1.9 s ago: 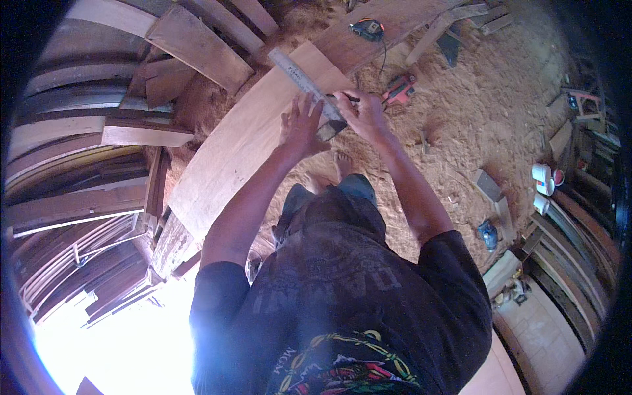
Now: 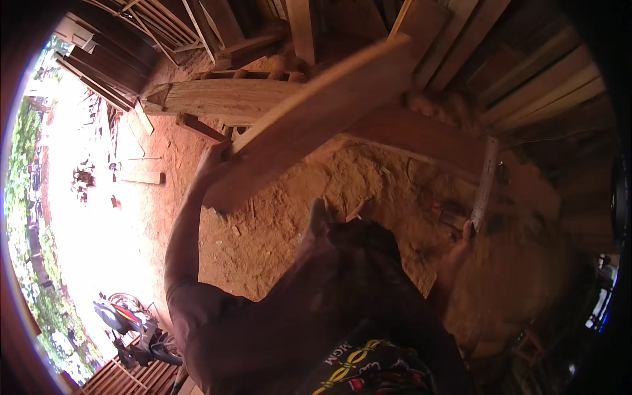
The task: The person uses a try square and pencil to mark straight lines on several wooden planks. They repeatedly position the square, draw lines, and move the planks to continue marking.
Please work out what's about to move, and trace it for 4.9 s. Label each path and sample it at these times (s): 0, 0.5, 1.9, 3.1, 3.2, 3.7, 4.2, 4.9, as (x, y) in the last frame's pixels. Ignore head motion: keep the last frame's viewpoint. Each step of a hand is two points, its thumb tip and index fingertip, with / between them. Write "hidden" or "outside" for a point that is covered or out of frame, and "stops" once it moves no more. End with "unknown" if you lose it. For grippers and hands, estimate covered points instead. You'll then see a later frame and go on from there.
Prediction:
wide light wooden plank: (301, 120) (293, 134) (402, 121) (408, 121) stops
metal try square: (484, 190) (486, 174) (431, 145) (444, 149) stops
dark pencil: hidden hidden hidden hidden hidden (443, 217) (471, 135) (461, 184)
left hand: (245, 157)/(239, 147) (266, 167)/(276, 176) (400, 163)/(403, 143) unknown
right hand: (468, 222)/(466, 218) (478, 207)/(477, 207) (419, 181)/(411, 180) (429, 173)/(424, 170) (430, 173)/(425, 170) (450, 201)/(448, 197) (469, 130)/(468, 128) (458, 178)/(457, 183)

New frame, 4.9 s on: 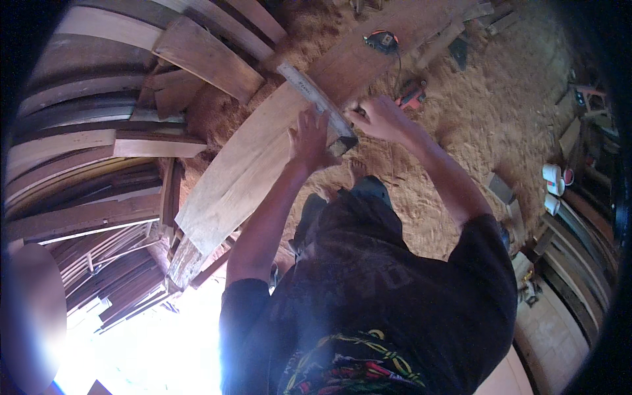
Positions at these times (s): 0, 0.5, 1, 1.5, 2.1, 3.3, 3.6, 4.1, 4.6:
metal try square: (319, 101) (320, 103) (320, 100) (301, 122) (303, 116) (303, 113) stops
dark pencil: (359, 112) (301, 57) (388, 139) hidden hidden hidden hidden (381, 157) (307, 77)
left hand: (337, 163)/(325, 110) (338, 163)/(325, 111) (333, 160)/(322, 107) (311, 174)/(302, 124) (314, 166)/(309, 123) (312, 164)/(311, 120) (312, 166)/(311, 121) (323, 168)/(317, 122) (332, 172)/(325, 126)
right hand: (349, 114)/(358, 114) (292, 59)/(294, 58) (373, 137)/(371, 135) (312, 156)/(312, 157) (317, 149)/(317, 149) (315, 144)/(317, 145) (316, 145)/(317, 147) (365, 147)/(365, 139) (294, 78)/(297, 75)

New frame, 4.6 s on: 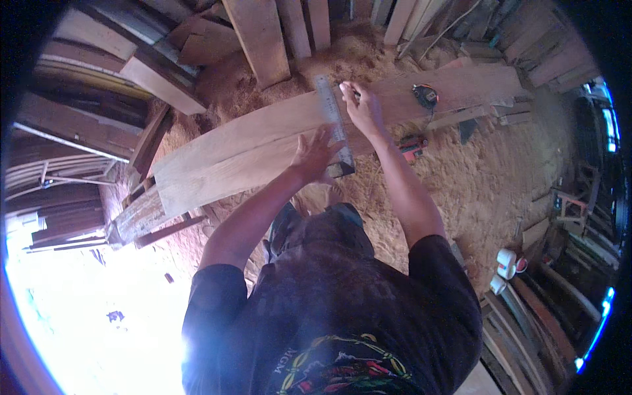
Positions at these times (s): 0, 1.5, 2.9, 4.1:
metal try square: (334, 120) (336, 122) (191, 173) (189, 175)
dark pencil: (353, 92) (368, 170) (224, 178) (198, 169)
left hand: (330, 185)/(343, 141) (332, 185)/(342, 142) (206, 195)/(211, 191) (202, 195)/(206, 191)
right hand: (343, 87)/(344, 86) (364, 171)/(364, 163) (213, 176)/(224, 175) (189, 170)/(200, 168)

